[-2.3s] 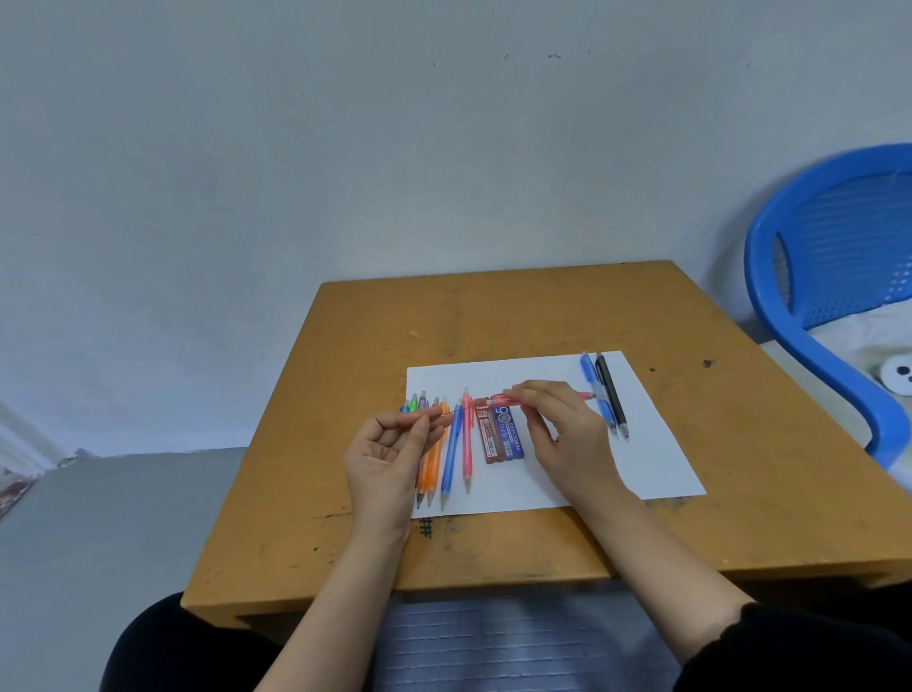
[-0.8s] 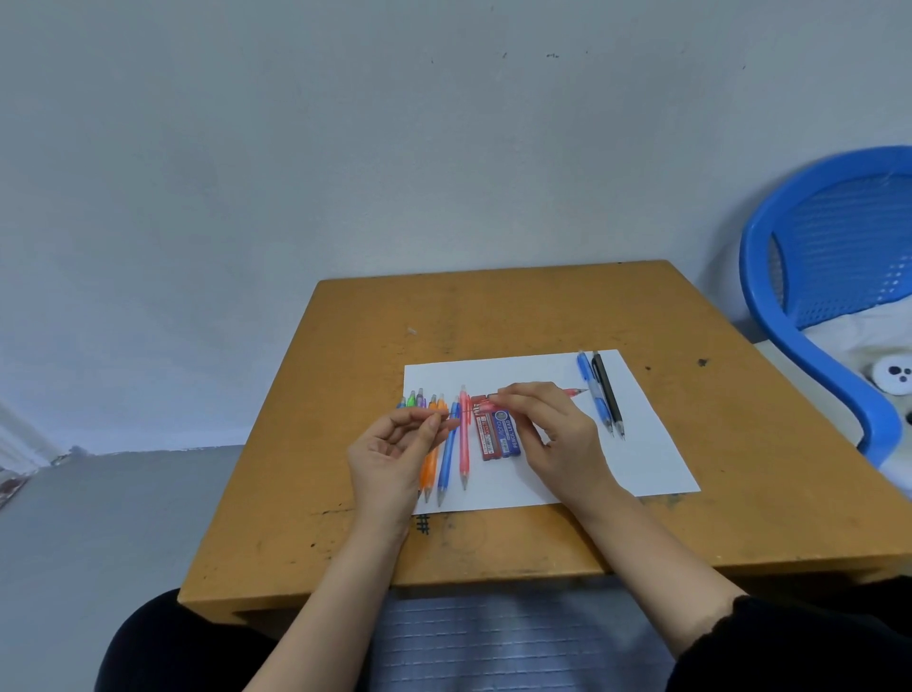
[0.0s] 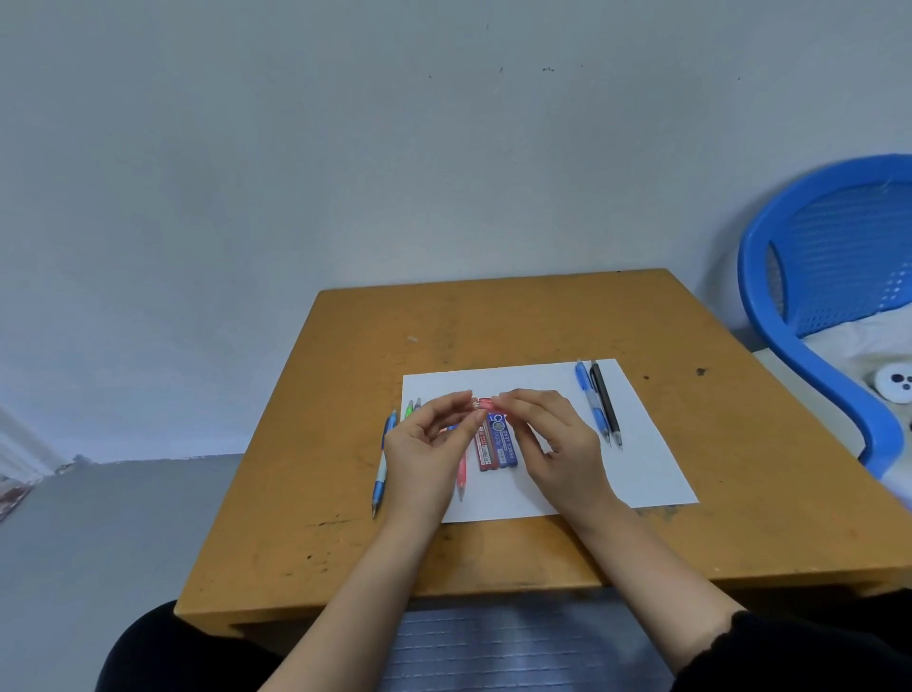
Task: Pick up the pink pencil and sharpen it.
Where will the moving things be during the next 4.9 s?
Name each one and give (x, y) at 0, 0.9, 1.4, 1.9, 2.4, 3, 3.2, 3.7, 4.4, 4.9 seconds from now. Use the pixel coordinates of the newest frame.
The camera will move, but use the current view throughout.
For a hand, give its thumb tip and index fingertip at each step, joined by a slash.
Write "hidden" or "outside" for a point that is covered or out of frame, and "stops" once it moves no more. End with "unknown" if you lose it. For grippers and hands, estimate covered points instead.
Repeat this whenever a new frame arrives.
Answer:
pink mechanical pencil: (499, 405) (442, 402) (448, 412) (455, 431) (455, 436) (455, 435) (452, 436) (446, 443) (387, 394) (366, 387)
left hand: (478, 415)/(473, 395) (434, 364)/(428, 356) (472, 405)/(473, 386) (476, 427)/(480, 411) (480, 429)/(481, 414) (480, 430)/(478, 418) (479, 432)/(479, 420) (482, 441)/(480, 432) (416, 392)/(409, 375) (393, 377)/(391, 370)
right hand: (515, 413)/(501, 391) (546, 407)/(534, 381) (549, 406)/(538, 408) (514, 409)/(504, 409) (514, 409)/(505, 410) (516, 407)/(509, 408) (512, 411)/(506, 410) (503, 424)/(504, 420) (478, 372)/(469, 371) (472, 308)/(462, 307)

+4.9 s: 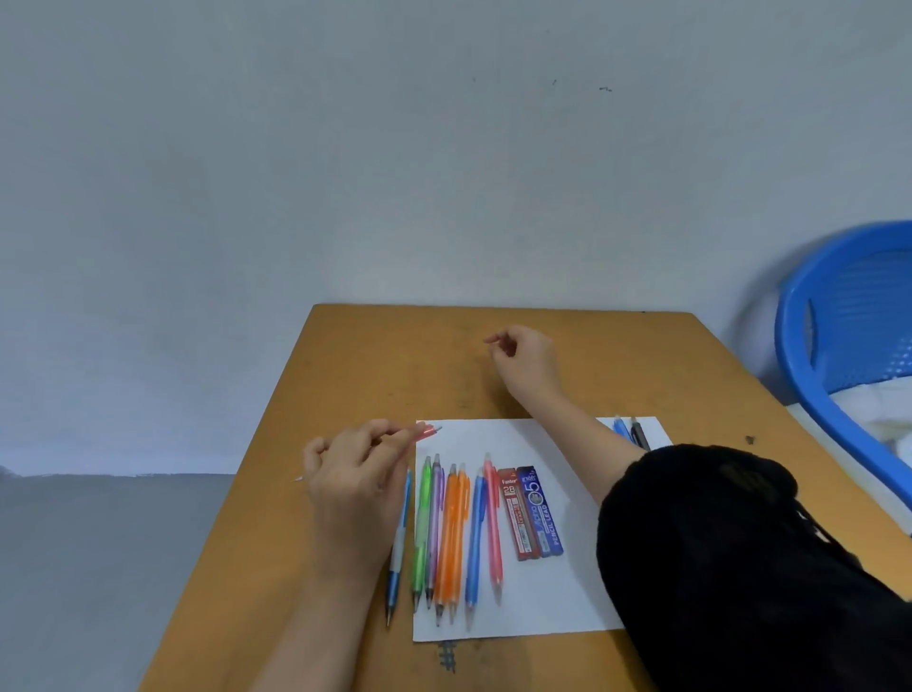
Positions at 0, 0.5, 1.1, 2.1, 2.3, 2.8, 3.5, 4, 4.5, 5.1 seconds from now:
pink mechanical pencil: (385, 448) (382, 447) (381, 446) (471, 479) (475, 487) (486, 491) (498, 500) (513, 498) (604, 482) (620, 493)
left hand: (423, 442)/(414, 424) (411, 445)/(410, 421) (416, 442)/(410, 424) (495, 483)/(505, 461) (507, 488)/(509, 465) (515, 496)/(519, 471) (524, 508)/(520, 482) (525, 501)/(534, 483) (532, 513)/(540, 506) (490, 502)/(595, 567)
right hand: (498, 345)/(485, 343) (485, 336)/(494, 345) (484, 337)/(482, 348) (561, 461)/(546, 453) (568, 482)/(564, 469) (562, 495)/(561, 483) (553, 503)/(555, 486) (554, 503)/(550, 485) (651, 431)/(628, 429) (660, 425)/(661, 487)

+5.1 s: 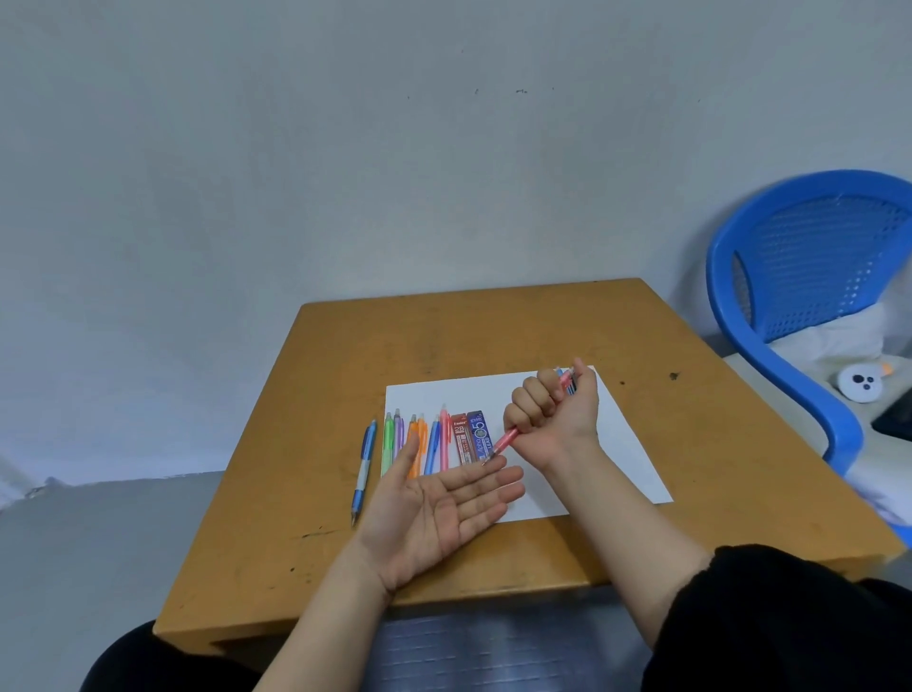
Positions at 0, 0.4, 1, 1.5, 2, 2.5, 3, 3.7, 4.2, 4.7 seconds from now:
pink mechanical pencil: (533, 414) (530, 414) (529, 415) (528, 416) (516, 405) (541, 390) (518, 412) (532, 406) (555, 401) (554, 400)
left hand: (423, 424)/(509, 467) (424, 419)/(513, 464) (427, 421)/(515, 472) (425, 421)/(515, 471) (419, 419)/(508, 464) (399, 422)/(404, 409) (362, 437)/(363, 413) stops
right hand: (565, 359)/(558, 403) (562, 360)/(557, 399) (564, 362)/(557, 402) (560, 359)/(552, 397) (524, 356)/(509, 371) (528, 375)/(524, 361) (514, 399)/(517, 373) (538, 399)/(537, 390) (553, 402)/(558, 370) (558, 401)/(560, 371)

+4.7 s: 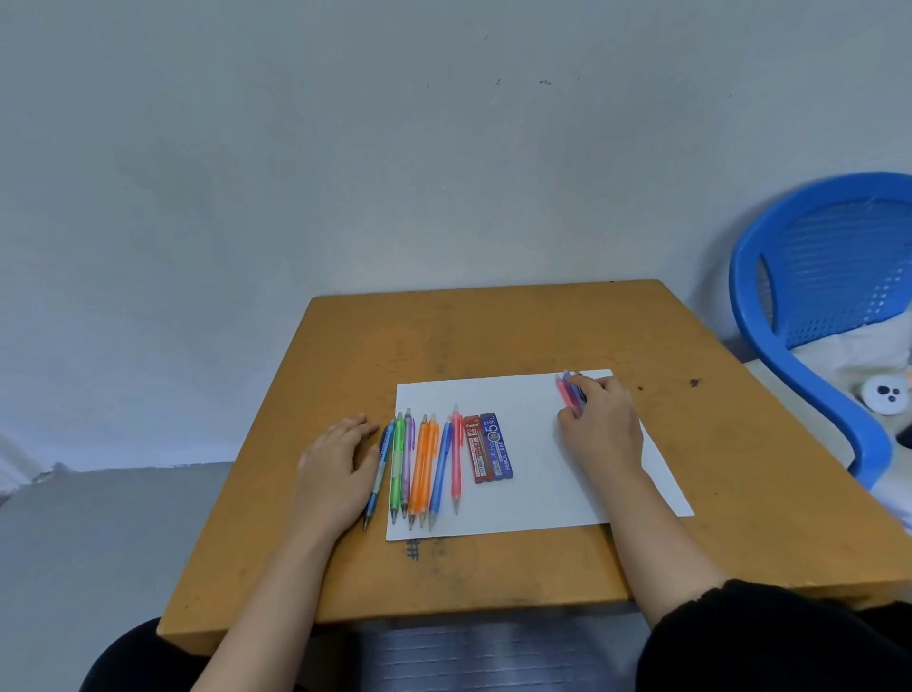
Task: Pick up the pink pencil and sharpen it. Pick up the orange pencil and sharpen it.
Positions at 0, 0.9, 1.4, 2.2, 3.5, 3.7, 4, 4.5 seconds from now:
pink mechanical pencil: (456, 459) (456, 459) (456, 449) (475, 454) (470, 405) (465, 406) (456, 405) (456, 408)
blue pencil lead case: (496, 447) (496, 447) (496, 447) (514, 467) (519, 452) stops
red pencil lead case: (479, 449) (479, 449) (479, 449) (495, 463) (500, 456) stops
left hand: (380, 438)/(375, 415) (379, 436)/(377, 415) (374, 435)/(375, 416) (376, 435)/(375, 414) (449, 432)/(448, 422) (437, 436)/(435, 422) (429, 433)/(429, 417) (427, 436)/(428, 419)
right hand: (575, 405)/(577, 374) (434, 457)/(445, 392) (432, 450)/(430, 388) (453, 415)/(456, 387) (506, 384)/(504, 375) (511, 388)/(505, 378) (505, 397)/(494, 387) (531, 381)/(525, 388)

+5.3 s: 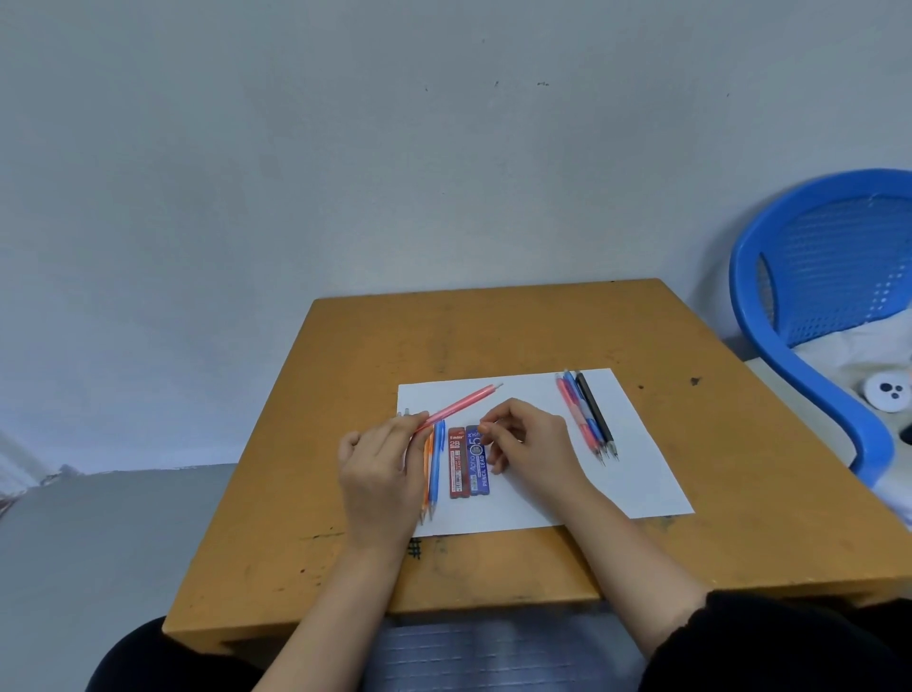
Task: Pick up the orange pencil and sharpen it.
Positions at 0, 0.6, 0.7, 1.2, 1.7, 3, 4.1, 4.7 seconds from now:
pink mechanical pencil: (455, 407) (457, 410) (458, 409) (459, 413) (452, 411) (454, 413) (470, 406) (537, 441)
left hand: (428, 432)/(422, 417) (428, 434)/(424, 419) (431, 432)/(425, 418) (434, 430)/(427, 419) (423, 432)/(422, 419) (426, 434)/(421, 419) (462, 441)/(450, 428) (362, 433)/(356, 411)
right hand: (485, 423)/(484, 425) (513, 418)/(513, 415) (512, 417)/(511, 415) (515, 396)/(514, 383) (529, 389)/(527, 388) (501, 420)/(496, 419) (467, 392)/(491, 346) (528, 417)/(532, 385)

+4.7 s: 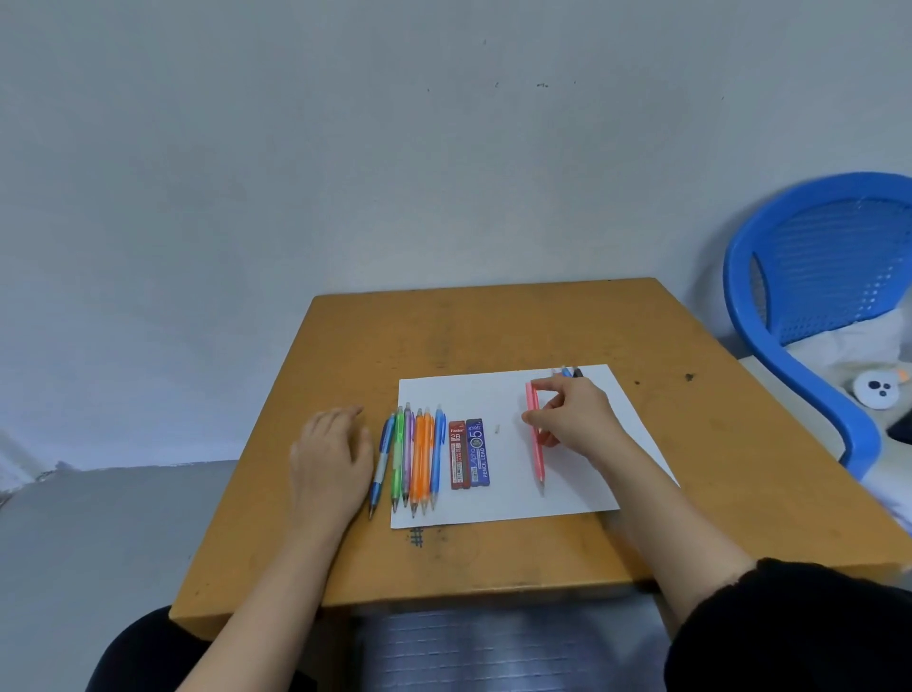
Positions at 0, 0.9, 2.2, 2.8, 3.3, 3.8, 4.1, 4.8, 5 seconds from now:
pink mechanical pencil: (536, 434) (532, 452) (533, 464) (533, 464) (533, 464) hidden hidden hidden hidden
blue pencil lead case: (477, 452) (477, 452) (474, 443) (471, 433) (463, 428) stops
left hand: (364, 426)/(358, 405) (365, 432)/(359, 413) (364, 430)/(362, 411) (461, 445)/(446, 417) (451, 442)/(442, 419) (458, 445)/(450, 424) (454, 450)/(448, 425) stops
right hand: (527, 411)/(530, 380) (521, 418)/(527, 395) (457, 462)/(463, 402) (480, 412)/(470, 397) (487, 430)/(480, 398) (497, 406)/(477, 386) (491, 405)/(477, 381) (497, 403)/(478, 389) (496, 401)/(477, 389)

